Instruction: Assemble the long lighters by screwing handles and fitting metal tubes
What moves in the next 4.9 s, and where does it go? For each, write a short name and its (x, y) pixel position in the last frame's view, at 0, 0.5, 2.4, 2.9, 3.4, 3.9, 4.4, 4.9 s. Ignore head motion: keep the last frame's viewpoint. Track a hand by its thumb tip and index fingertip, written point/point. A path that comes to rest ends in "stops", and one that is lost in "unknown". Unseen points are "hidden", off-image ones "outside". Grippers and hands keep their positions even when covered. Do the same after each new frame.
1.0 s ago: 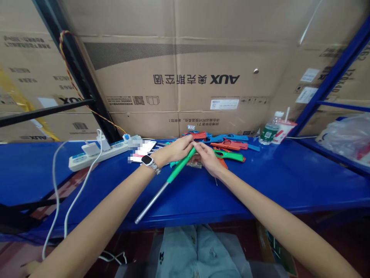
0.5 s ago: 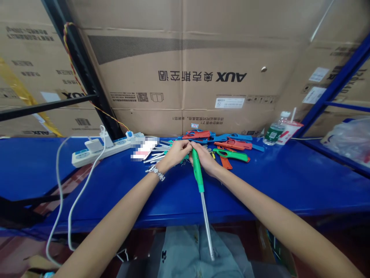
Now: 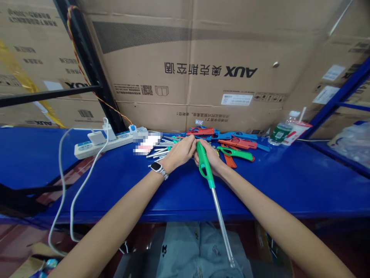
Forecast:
green lighter handle body: (205, 164) (212, 141) (200, 168) (201, 169) (200, 168) (204, 169) (208, 175) (210, 177)
long metal lighter tube: (223, 226) (179, 153) (192, 117) (191, 118) (187, 114) (187, 123) (189, 127) (192, 129)
small green collar cap: (211, 183) (201, 145) hidden hidden hidden (194, 143) stops
left hand: (196, 142)/(195, 147) (197, 152)/(197, 151) (196, 128)/(199, 140) (198, 124)/(199, 140) (193, 123)/(196, 139) (190, 120)/(194, 132) (194, 125)/(197, 138) (197, 129)/(199, 140)

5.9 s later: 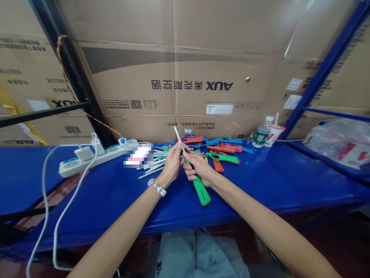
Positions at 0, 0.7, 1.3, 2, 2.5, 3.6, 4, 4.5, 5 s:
green lighter handle body: (199, 186) (193, 176) (190, 173) (188, 181) (191, 181) (198, 181) (200, 184) (205, 187) (209, 182)
long metal lighter tube: (179, 140) (177, 133) (177, 125) (175, 135) (167, 138) (180, 140) (177, 145) (181, 150) (187, 141)
small green collar cap: hidden hidden hidden (179, 152) hidden (185, 153) (174, 141) (173, 136) (164, 136)
left hand: (183, 140)/(187, 149) (189, 143)/(195, 150) (183, 137)/(186, 148) (180, 134)/(183, 142) (171, 136)/(175, 147) (185, 142)/(186, 149) (176, 135)/(179, 141) (173, 131)/(172, 137) (162, 129)/(167, 137)
right hand: (180, 152)/(182, 162) (180, 155)/(182, 157) (178, 151)/(177, 154) (174, 153)/(178, 165) (168, 151)/(177, 161) (181, 146)/(184, 159) (181, 154)/(181, 163) (181, 156)/(184, 167) (190, 154)/(190, 162)

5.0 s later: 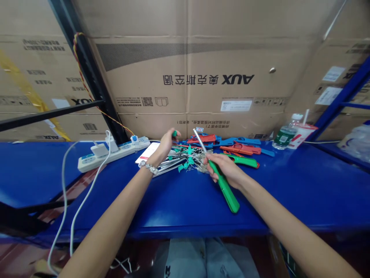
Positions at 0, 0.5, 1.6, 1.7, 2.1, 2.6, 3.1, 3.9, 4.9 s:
green lighter handle body: (224, 187) (216, 161) (202, 151) (202, 151) (200, 146) (197, 153) (197, 151) (199, 145) (199, 145)
green handle shell half: hidden hidden (202, 143) (202, 144) (200, 138) (200, 139) (205, 151) (198, 145) (203, 136)
long metal lighter tube: (200, 141) (186, 128) (170, 137) (171, 137) (166, 133) (161, 139) (166, 134) hidden hidden
left hand: (173, 128)/(178, 136) (188, 149)/(187, 145) (188, 137)/(185, 143) (188, 138)/(185, 144) (185, 133)/(183, 139) (182, 137)/(178, 145) (182, 137)/(178, 147) (188, 148)/(188, 140) (183, 150)/(190, 149)
right hand: (202, 155)/(203, 164) (194, 143)/(191, 145) (197, 142)/(197, 147) (197, 142)/(197, 146) (195, 140)/(194, 136) (198, 139)/(197, 139) (196, 147)/(194, 144) (200, 146)/(197, 146) (204, 139)/(202, 138)

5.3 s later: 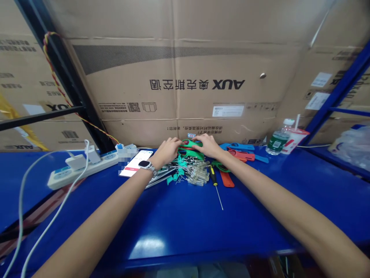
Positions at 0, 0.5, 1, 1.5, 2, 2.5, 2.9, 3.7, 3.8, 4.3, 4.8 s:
green handle shell half: (221, 166) (221, 166) (221, 163) (223, 167) (222, 152) (201, 146) (203, 147) (208, 155) (208, 155) (209, 151) (208, 150)
left hand: (176, 147)/(184, 146) (181, 149)/(181, 148) (203, 153)/(202, 153) (214, 167)/(221, 163) (214, 151)/(217, 149) (192, 149)/(196, 141) (188, 148)/(195, 142) (189, 167)/(193, 158) (190, 165)/(193, 159) (195, 161)/(195, 160) (192, 161)/(193, 161)
right hand: (192, 146)/(191, 141) (195, 151)/(191, 142) (215, 160)/(211, 154) (227, 177)/(221, 163) (224, 158)/(218, 149) (206, 150)/(202, 142) (207, 155)/(205, 145) (214, 162)/(210, 158) (214, 163)/(211, 156) (212, 157)/(208, 152) (214, 155)/(210, 150)

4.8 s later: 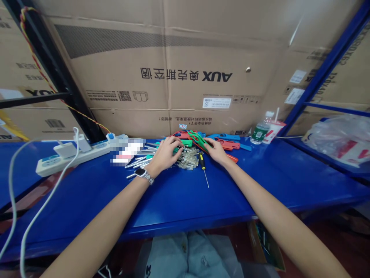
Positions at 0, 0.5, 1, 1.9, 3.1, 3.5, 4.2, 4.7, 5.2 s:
green handle shell half: hidden (206, 153) (208, 155) (189, 159) (175, 176) stops
green handle shell half: (198, 140) (200, 141) (208, 143) (203, 152) hidden hidden hidden hidden hidden
left hand: (182, 148)/(183, 148) (182, 148)/(184, 146) (192, 149)/(195, 150) (177, 166)/(174, 167) (162, 154)/(161, 153) (165, 145)/(167, 145) (165, 142)/(166, 140) (163, 141)/(164, 140) (173, 156)/(170, 147)
right hand: (204, 144)/(199, 139) (205, 143)/(201, 138) (215, 145)/(212, 139) (206, 154)/(204, 148) (187, 158)/(188, 160) (186, 157)/(187, 158) (185, 149)/(182, 149) (176, 145)/(178, 150) (177, 148)/(176, 149)

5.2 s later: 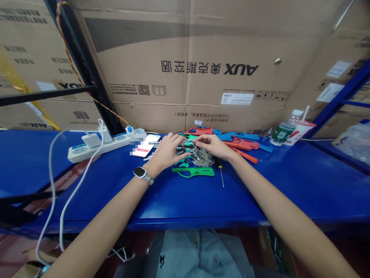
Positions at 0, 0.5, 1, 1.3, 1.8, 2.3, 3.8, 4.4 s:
left hand: (190, 152)/(187, 143) (186, 146)/(185, 145) (181, 146)/(185, 142) (183, 146)/(184, 143) (180, 146)/(180, 146) (190, 156)/(187, 159) (190, 161)/(187, 162) (190, 160)/(187, 160)
right hand: (194, 144)/(193, 145) (205, 150)/(195, 147) (197, 156)/(198, 154) (202, 148)/(201, 149) (202, 145)/(205, 146) (201, 153)/(206, 158) (203, 160)/(203, 158) (200, 160)/(200, 160)

